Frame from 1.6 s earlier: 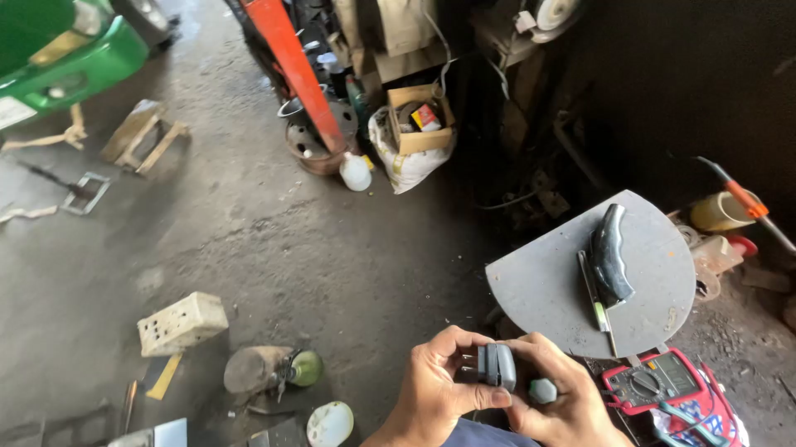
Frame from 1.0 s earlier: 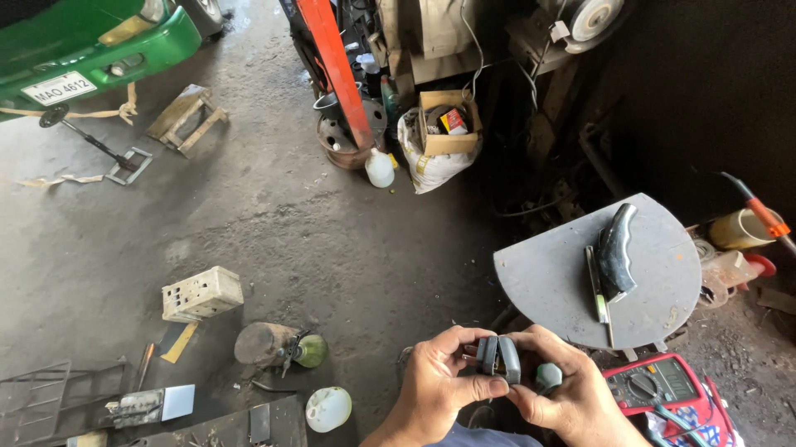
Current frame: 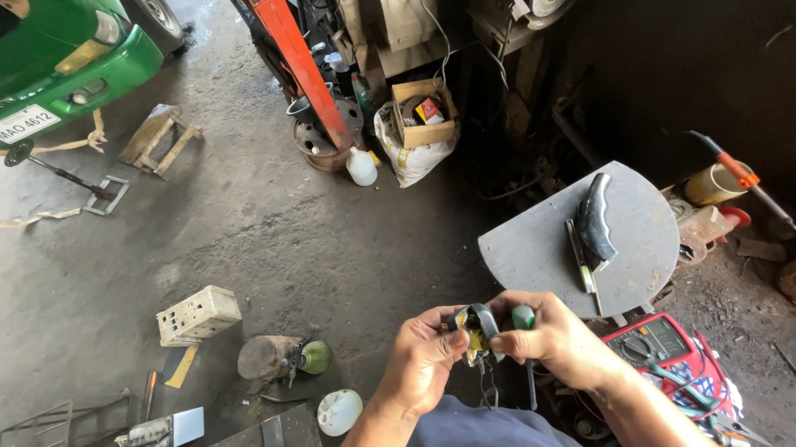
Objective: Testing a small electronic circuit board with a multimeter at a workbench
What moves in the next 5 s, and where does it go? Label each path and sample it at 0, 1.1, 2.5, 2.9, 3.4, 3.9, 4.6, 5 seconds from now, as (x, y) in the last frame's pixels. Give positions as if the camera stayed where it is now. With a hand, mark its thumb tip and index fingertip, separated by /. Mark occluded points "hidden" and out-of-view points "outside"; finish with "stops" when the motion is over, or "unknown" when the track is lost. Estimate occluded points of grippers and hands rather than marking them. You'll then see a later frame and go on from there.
power adapter base with yellow circuit board and cord: (469, 335) (428, 389) (478, 342) (487, 340) (495, 340) (503, 345) (514, 357) (512, 365)
black plastic adapter cover: (486, 328) (453, 398) (506, 327) (527, 322) (545, 325) (563, 334) (588, 361) (593, 373)
green-handled screwdriver: (527, 348) (536, 411) (535, 364) (551, 365) (561, 374) (564, 386) (586, 395) (587, 400)
left hand: (464, 333)/(475, 312) (443, 423)/(435, 349) (467, 345)/(475, 312) (476, 339)/(491, 308) (478, 338)/(498, 308) (488, 342)/(510, 313) (502, 351)/(521, 325) (496, 347)/(529, 341)
right hand: (494, 346)/(484, 330) (481, 411)/(455, 370) (518, 341)/(491, 335) (534, 336)/(511, 336) (548, 342)/(534, 347) (565, 348)/(532, 344) (567, 374)/(531, 313) (573, 379)/(530, 327)

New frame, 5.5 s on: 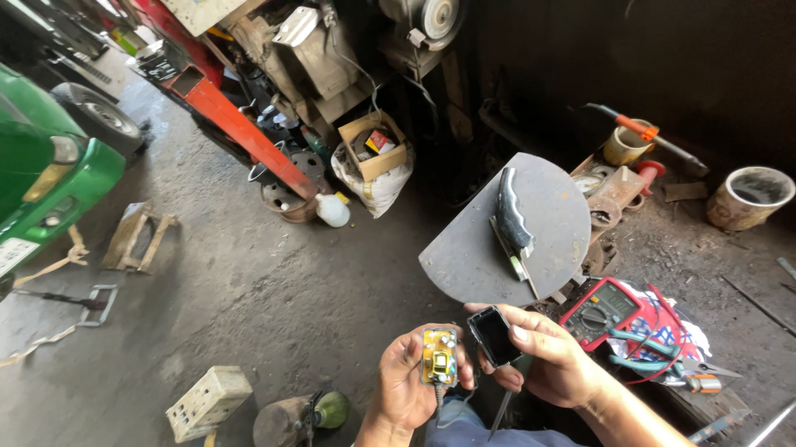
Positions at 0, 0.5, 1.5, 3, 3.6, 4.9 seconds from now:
power adapter base with yellow circuit board and cord: (439, 355) (423, 323) (386, 279) (513, 320) (507, 314) (544, 294)
black plastic adapter cover: (494, 337) (505, 305) (556, 216) (561, 221) stops
green-handled screwdriver: (512, 382) (503, 345) (575, 232) (734, 437) (750, 424) (750, 424)
left hand: (415, 340)/(460, 334) (401, 306)/(444, 303) (367, 261)/(410, 265) (493, 297)/(535, 302) (487, 300)/(520, 289) unknown
right hand: (515, 335)/(469, 311) (528, 300)/(484, 281) (558, 226)/(604, 208) (692, 436)/(732, 427) (574, 382)/(613, 348) (566, 298)/(528, 308)

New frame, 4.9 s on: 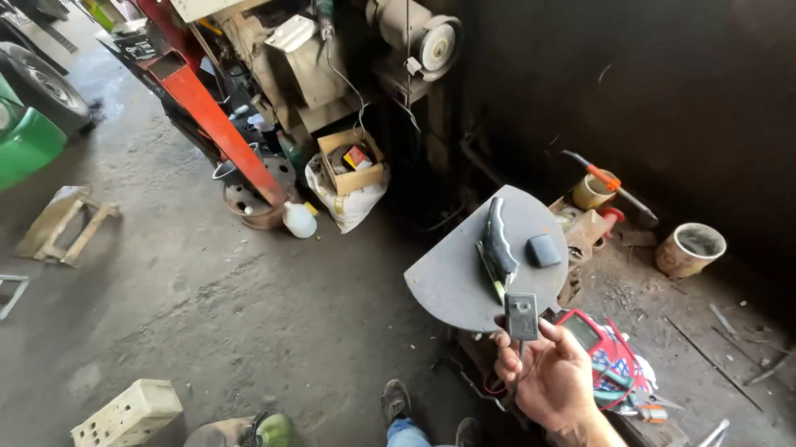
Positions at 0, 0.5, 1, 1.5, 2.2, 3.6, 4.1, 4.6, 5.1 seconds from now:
power adapter base with yellow circuit board and cord: (521, 317) (490, 349) (476, 358) (455, 365) (410, 373) (405, 365) (407, 353) (411, 344) (410, 344)
right hand: (541, 322)/(505, 329) (511, 352)/(477, 367) (497, 384)/(473, 394) (467, 420)/(454, 383) (434, 426)/(426, 399) (419, 421)/(408, 387) (421, 415)/(408, 381) (423, 404)/(412, 370) (422, 399)/(410, 367)

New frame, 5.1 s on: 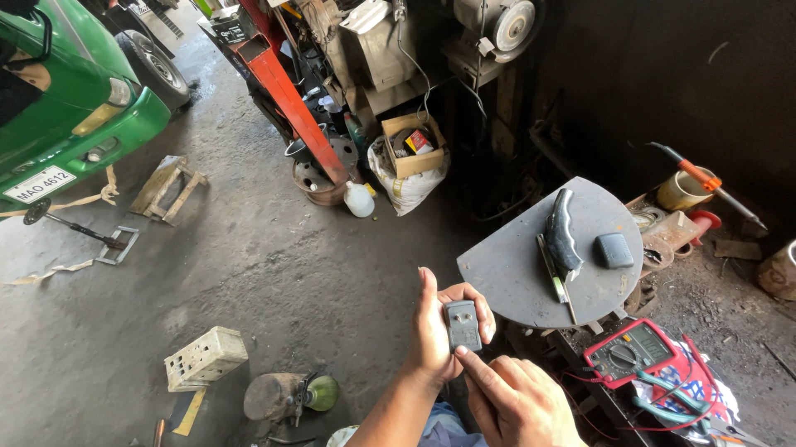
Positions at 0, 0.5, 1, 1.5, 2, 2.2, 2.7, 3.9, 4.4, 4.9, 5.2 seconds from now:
power adapter base with yellow circuit board and cord: (463, 327) (460, 329) (457, 332) (456, 338) (453, 343) (450, 343) (446, 347) (449, 350) stops
left hand: (424, 268)/(479, 317) (421, 271)/(477, 321) (417, 273)/(476, 323) (418, 280)/(476, 331) (411, 285)/(471, 335) (409, 285)/(470, 336) (405, 290)/(465, 340) (408, 292)/(468, 342) stops

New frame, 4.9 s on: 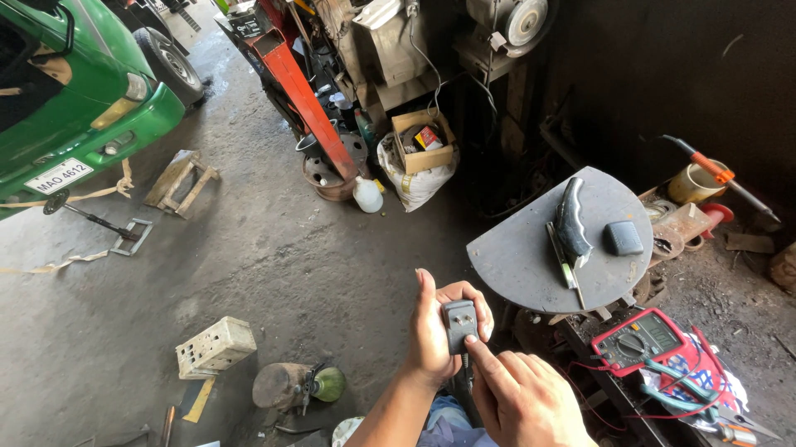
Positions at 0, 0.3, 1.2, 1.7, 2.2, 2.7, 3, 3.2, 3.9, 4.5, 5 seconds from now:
power adapter base with yellow circuit board and cord: (460, 325) (462, 324) (461, 323) (473, 325) (493, 314) (498, 305) (487, 294) (476, 290) (461, 284) (460, 282) (468, 287)
left hand: (420, 269)/(479, 320) (423, 268)/(482, 317) (419, 262)/(481, 316) (428, 275)/(488, 313) (463, 292)/(497, 276) (479, 294)/(496, 276) (466, 279)/(479, 271) (456, 280)/(462, 267) (442, 272)/(446, 266) (443, 280)/(444, 261) (452, 285)/(454, 263)
right hand: (476, 372)/(470, 337) (477, 371)/(473, 335) (474, 370)/(469, 336) (471, 368)/(491, 322) (517, 332)/(494, 318) (522, 319)/(487, 334) (509, 309)/(479, 325) (500, 302)/(465, 329) (484, 299)/(460, 318) (468, 322)/(470, 315) (476, 323)/(480, 329)

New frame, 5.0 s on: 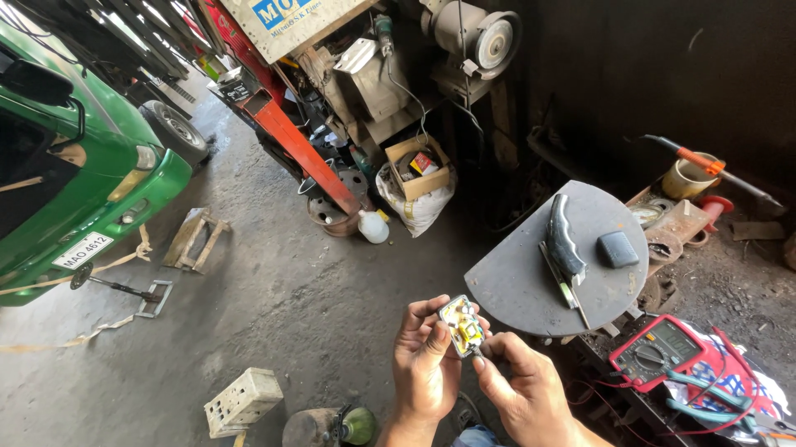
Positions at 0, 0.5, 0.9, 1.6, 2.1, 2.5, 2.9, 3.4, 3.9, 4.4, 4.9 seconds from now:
power adapter base with yellow circuit board and cord: (461, 325) (458, 322) (462, 326) (475, 329) (487, 319) (480, 329) (477, 333) (479, 334) (479, 339) (474, 342) (471, 341)
left hand: (443, 328)/(444, 303) (437, 320)/(443, 301) (445, 330)/(445, 306) (467, 333)/(459, 300) (455, 330)/(462, 301) (457, 330)/(470, 296) (446, 322)/(472, 295) (448, 322)/(471, 294) (448, 328)/(468, 299) (446, 335)/(461, 299) (447, 332)/(462, 296)
right hand: (476, 360)/(481, 365) (472, 360)/(477, 359) (477, 363)/(478, 355) (497, 360)/(502, 346) (511, 337)/(510, 344) (501, 362)/(509, 348) (488, 370)/(499, 357) (491, 371)/(501, 357) (487, 376)/(497, 363) (484, 380)/(492, 369) (483, 378)/(496, 348)

